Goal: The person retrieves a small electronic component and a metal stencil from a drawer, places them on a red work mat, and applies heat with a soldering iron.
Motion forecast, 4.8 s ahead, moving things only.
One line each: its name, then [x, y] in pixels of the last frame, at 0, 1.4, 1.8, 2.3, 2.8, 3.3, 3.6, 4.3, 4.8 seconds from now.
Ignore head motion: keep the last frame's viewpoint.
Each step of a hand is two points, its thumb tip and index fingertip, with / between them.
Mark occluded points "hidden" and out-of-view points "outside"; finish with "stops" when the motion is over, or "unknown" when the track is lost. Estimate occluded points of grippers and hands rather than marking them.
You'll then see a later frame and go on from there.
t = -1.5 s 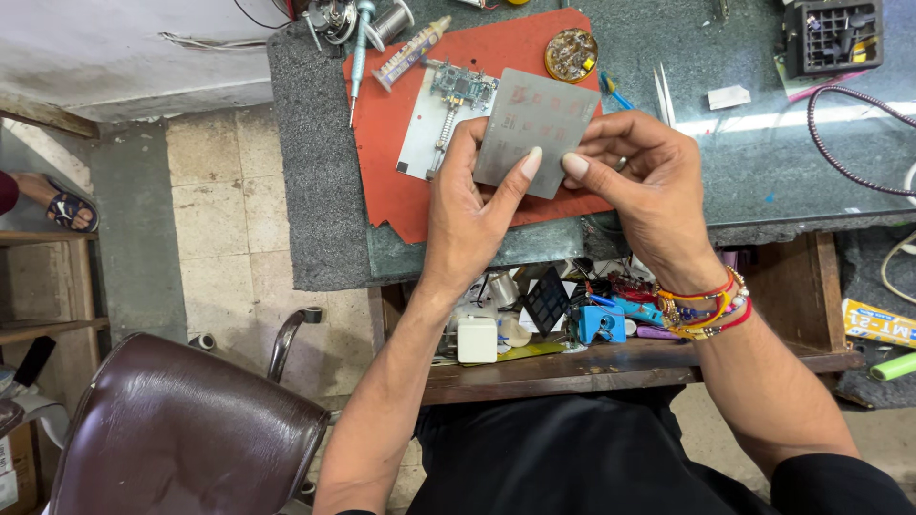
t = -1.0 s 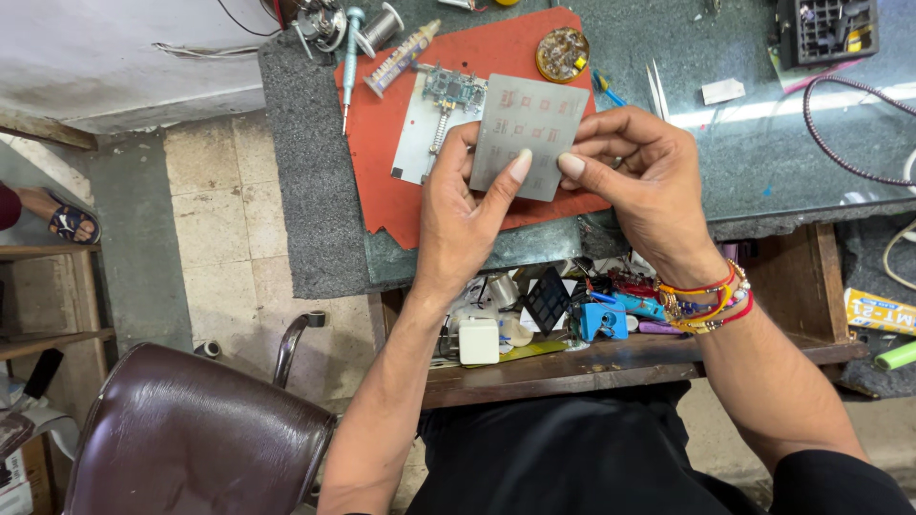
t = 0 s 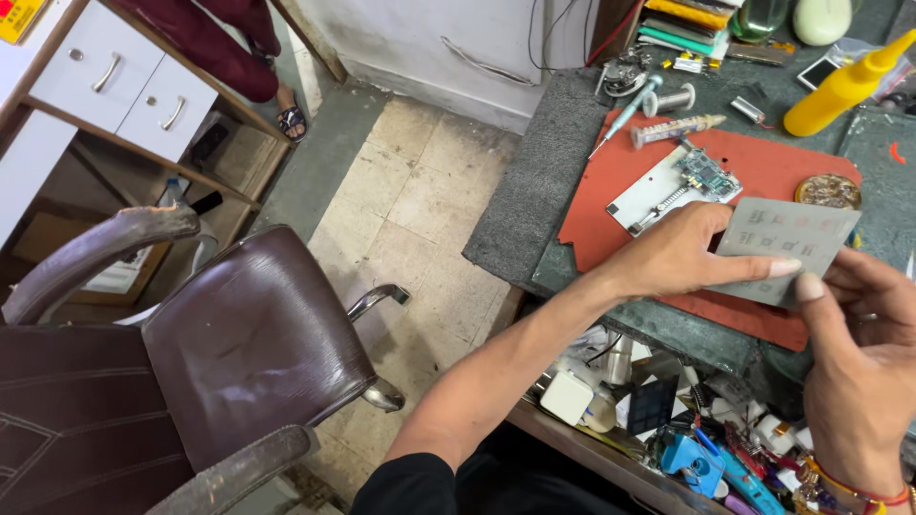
square metal stencil: [781, 252] [777, 248] [784, 242] [813, 225] [800, 229] stops
left hand: [779, 277]/[779, 255] [783, 266]/[784, 257] [794, 252]/[805, 238] [823, 233]/[829, 215] [813, 233]/[817, 222] [807, 238]/[811, 230] stops
right hand: [808, 290]/[829, 262] [809, 282]/[841, 258] [823, 284]/[838, 260] [852, 276]/[870, 250] [835, 286]/[856, 259] [837, 291]/[859, 264] [837, 289]/[860, 268] [838, 291]/[861, 268] [837, 290]/[862, 279]

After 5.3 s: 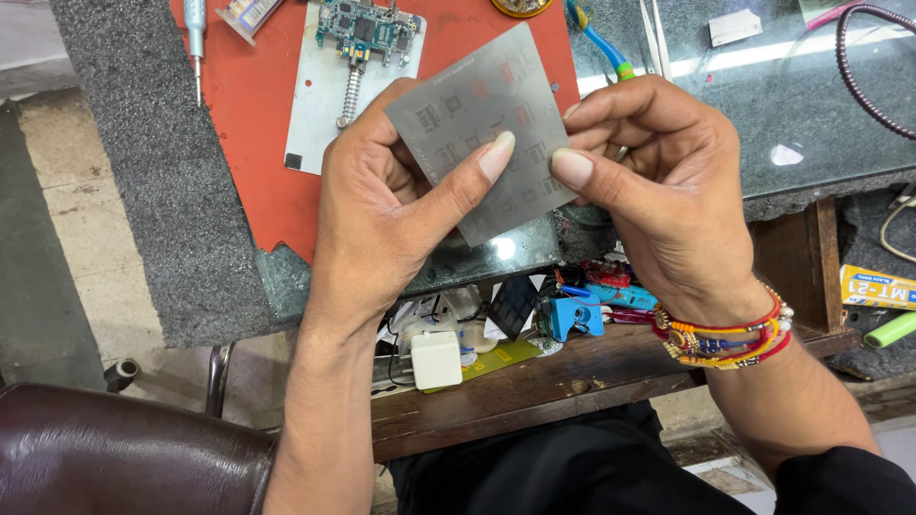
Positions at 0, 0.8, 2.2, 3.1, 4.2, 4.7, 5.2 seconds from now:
square metal stencil: [481, 133] [483, 134] [485, 136] [485, 130] [474, 135] [636, 18] outside
left hand: [499, 157]/[487, 120] [501, 159]/[481, 133] [507, 161]/[484, 146] [506, 162]/[485, 139] [489, 147]/[485, 109] [461, 129]/[481, 104] [552, 186]/[549, 152]
right hand: [569, 165]/[579, 129] [568, 166]/[579, 133] [569, 166]/[581, 135] [581, 162]/[588, 130] [558, 163]/[566, 118] [725, 44]/[756, 6] outside

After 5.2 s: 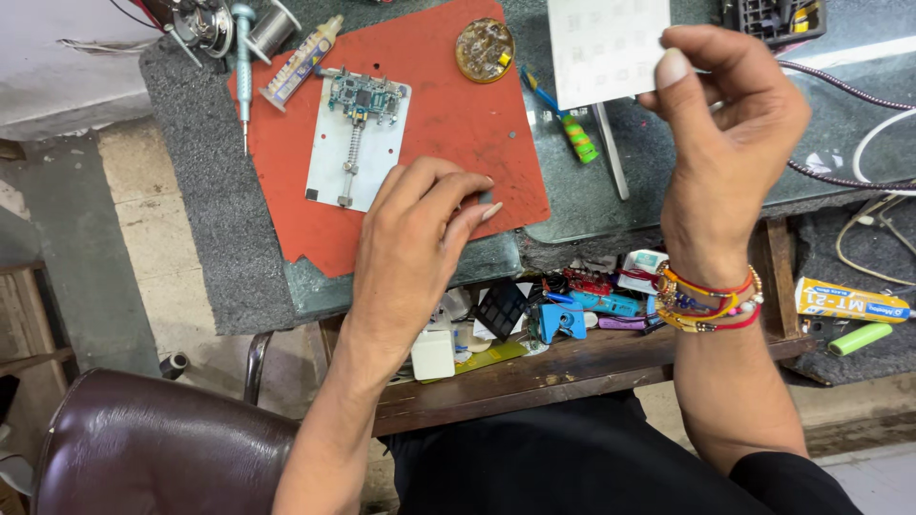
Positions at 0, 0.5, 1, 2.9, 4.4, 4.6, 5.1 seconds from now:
square metal stencil: [610, 43] [582, 41] [587, 81] stops
small black chip: [487, 197] [478, 186] [470, 175] stops
black corded soldering iron: hidden hidden hidden [628, 155] [560, 205] [562, 206] [576, 208]
spool of solder wire: [272, 31] [272, 31] [272, 31] hidden [445, 263] [437, 263] [422, 243]
left hand: [487, 209]/[483, 184] [496, 202]/[484, 188] [449, 171]/[444, 157] [232, 75]/[230, 46] [471, 263]/[465, 221] [476, 261]/[459, 207] [456, 201]/[437, 183]
right hand: [666, 60]/[674, 40] [643, 80]/[654, 41] [858, 39]/[873, 24] [602, 143]/[605, 102] [509, 223]/[530, 212] [502, 229]/[533, 212] [537, 191]/[539, 144]

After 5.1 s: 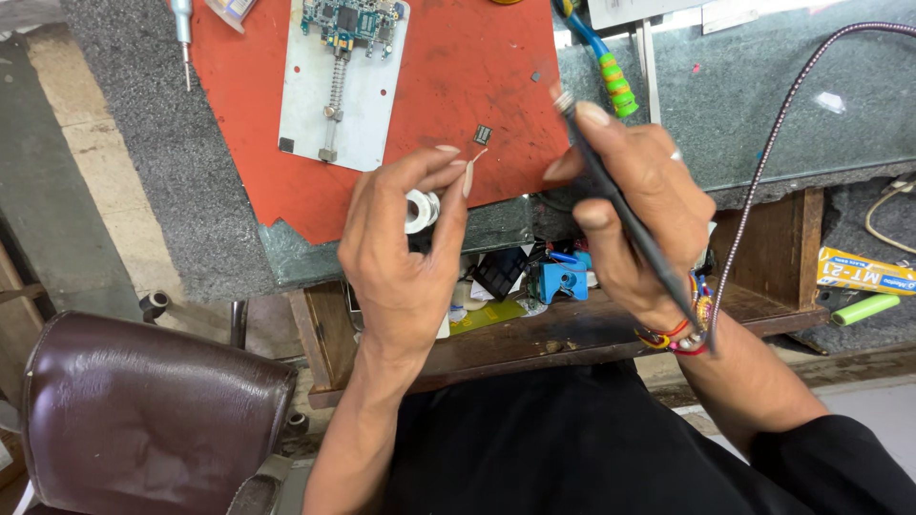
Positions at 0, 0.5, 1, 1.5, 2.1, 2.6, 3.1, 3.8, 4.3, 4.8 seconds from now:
black corded soldering iron: [623, 207] [609, 233] [591, 228] [588, 226] [587, 225] [588, 225] [595, 227] [588, 229] [588, 228] [614, 218]
spool of solder wire: [419, 212] [428, 203] [433, 205] [435, 208] [435, 209] [435, 209] [432, 209] [434, 210] [433, 210] [367, 207]
left hand: [463, 178]/[440, 159] [461, 163]/[443, 139] [460, 164]/[445, 136] [462, 164]/[446, 139] [463, 164]/[450, 140] [464, 166]/[448, 141] [459, 168]/[443, 140] [461, 168]/[446, 141] [459, 168]/[443, 140] [405, 180]/[362, 142]
right hand: [572, 180]/[581, 116] [558, 181]/[558, 163] [532, 185]/[535, 161] [527, 182]/[529, 158] [532, 184]/[533, 160] [531, 182]/[532, 158] [536, 183]/[538, 159] [529, 186]/[530, 162] [532, 188]/[533, 165] [552, 165]/[561, 139]

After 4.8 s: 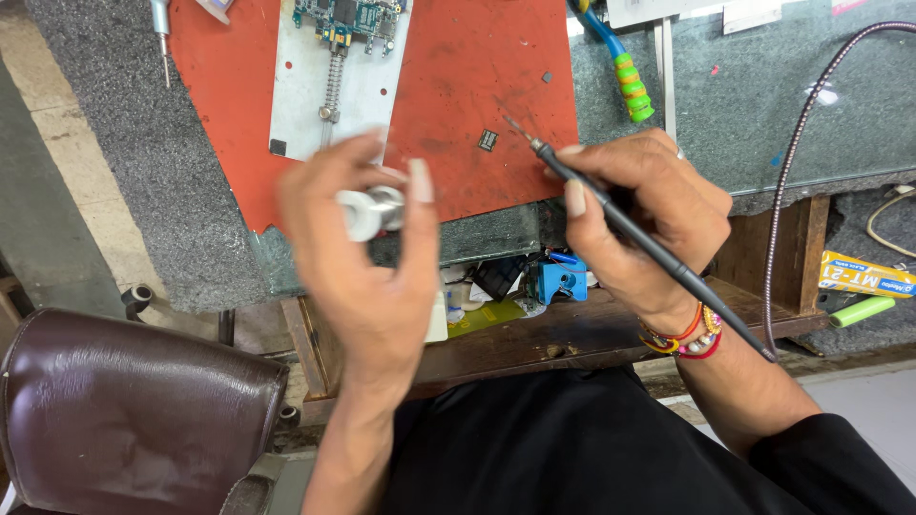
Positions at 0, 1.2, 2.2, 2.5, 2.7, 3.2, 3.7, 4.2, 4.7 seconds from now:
black corded soldering iron: [634, 235] [636, 114] [615, 241] [613, 242] [612, 240] [613, 240] [611, 241] [628, 251] [655, 261]
spool of solder wire: [369, 213] [212, 95] stops
left hand: [412, 188]/[367, 149] [328, 152]/[262, 116] [479, 178]/[473, 148] [481, 178]/[475, 146] [481, 178]/[476, 146] [481, 182]/[480, 147] [478, 183]/[480, 149] [480, 176]/[472, 146] [489, 168]/[474, 151]
right hand: [570, 176]/[580, 149] [586, 62]/[578, 41] [555, 198]/[556, 170] [551, 199]/[555, 172] [550, 197]/[555, 170] [553, 197]/[555, 170] [553, 200]/[556, 173] [571, 204]/[572, 179] [598, 199]/[601, 182]

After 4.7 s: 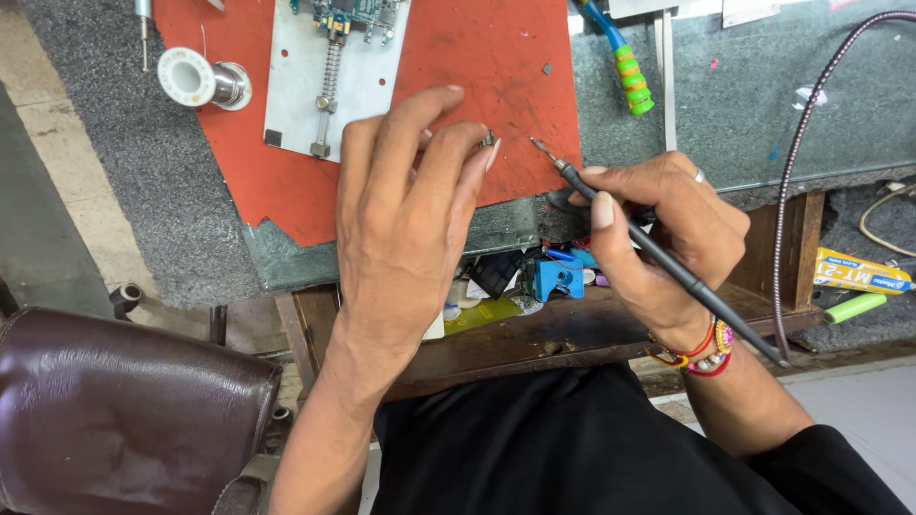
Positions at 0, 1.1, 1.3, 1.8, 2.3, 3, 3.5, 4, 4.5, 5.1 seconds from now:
small black chip: [488, 139] [480, 156] [473, 147] [475, 144] [475, 144] [471, 156] [473, 154] stops
black corded soldering iron: [655, 252] [624, 291] [640, 282] [705, 281] [681, 221] [639, 66] [639, 68] [619, 238] [614, 243] hidden
left hand: [489, 158]/[474, 140] [487, 169]/[468, 164] [485, 156]/[459, 152] [455, 157]/[448, 139] [455, 160]/[449, 138] [467, 171]/[453, 156] [454, 190]/[446, 162] [467, 204]/[467, 166] [469, 199]/[471, 164] [467, 197]/[468, 172]
right hand: [598, 190]/[601, 173] [588, 250]/[576, 228] [607, 245]/[607, 224] [654, 221]/[655, 223] [619, 162]/[639, 136] [595, 43]/outside [588, 39]/outside [551, 193]/[558, 168] [536, 200]/[537, 179] [709, 224]/[735, 183]

